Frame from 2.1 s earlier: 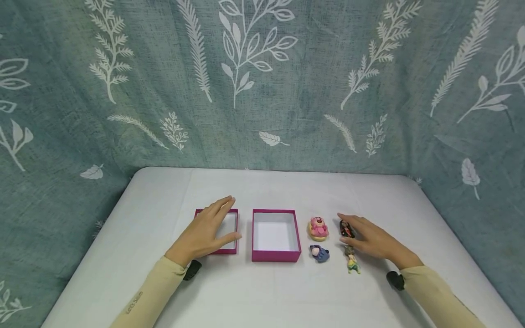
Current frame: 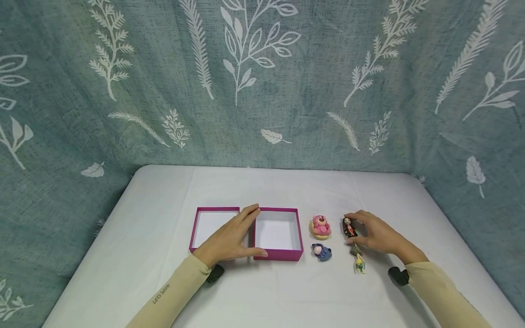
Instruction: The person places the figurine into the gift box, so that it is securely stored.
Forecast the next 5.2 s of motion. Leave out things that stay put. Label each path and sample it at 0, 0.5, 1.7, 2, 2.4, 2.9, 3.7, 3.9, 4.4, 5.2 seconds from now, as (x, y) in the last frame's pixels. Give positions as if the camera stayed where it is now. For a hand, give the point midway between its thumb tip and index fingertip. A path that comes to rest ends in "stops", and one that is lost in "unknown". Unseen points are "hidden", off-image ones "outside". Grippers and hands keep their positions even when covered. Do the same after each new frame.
dark-haired girl figurine: (349, 228) (350, 226) (332, 216) (321, 215) (304, 216) (292, 221) (290, 223) (290, 222) (289, 227) (287, 229)
right hand: (348, 227) (349, 224) (332, 215) (321, 214) (304, 215) (294, 221) (291, 222) (290, 222) (290, 226) (289, 229)

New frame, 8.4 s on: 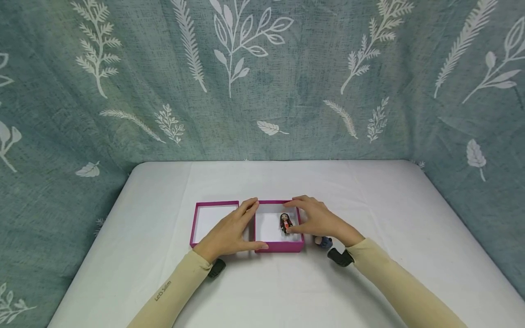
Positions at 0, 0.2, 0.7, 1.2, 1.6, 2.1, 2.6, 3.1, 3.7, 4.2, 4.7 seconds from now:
right hand: (291, 217) (296, 213) (312, 208) (329, 210) (330, 215) (327, 215) (322, 214) (323, 217) (324, 217) (324, 212) (318, 209)

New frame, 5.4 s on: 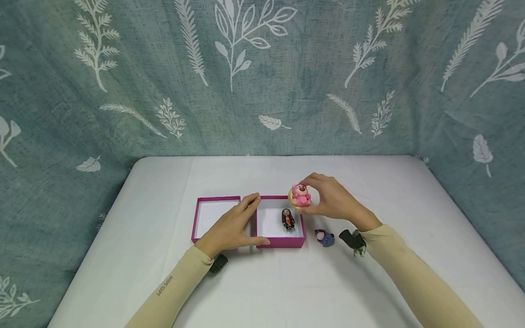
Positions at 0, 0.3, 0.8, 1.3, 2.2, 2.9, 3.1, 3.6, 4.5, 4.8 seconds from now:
pink bear figurine: (299, 197) (290, 201) (276, 210) (270, 214) (269, 217) stops
right hand: (303, 198) (294, 202) (280, 210) (273, 213) (273, 216) stops

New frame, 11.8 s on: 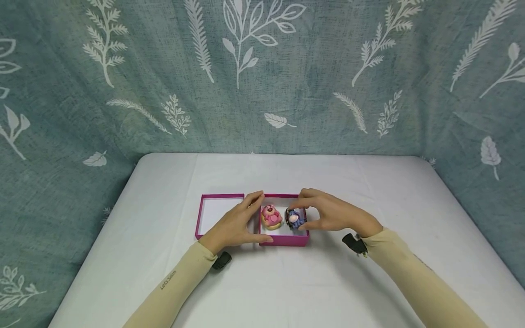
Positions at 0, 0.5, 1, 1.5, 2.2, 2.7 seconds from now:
blue donkey figurine: (296, 220) (283, 221) (277, 225) (277, 225) (274, 227) (273, 229)
right hand: (299, 218) (286, 221) (282, 223) (281, 223) (278, 226) (279, 228)

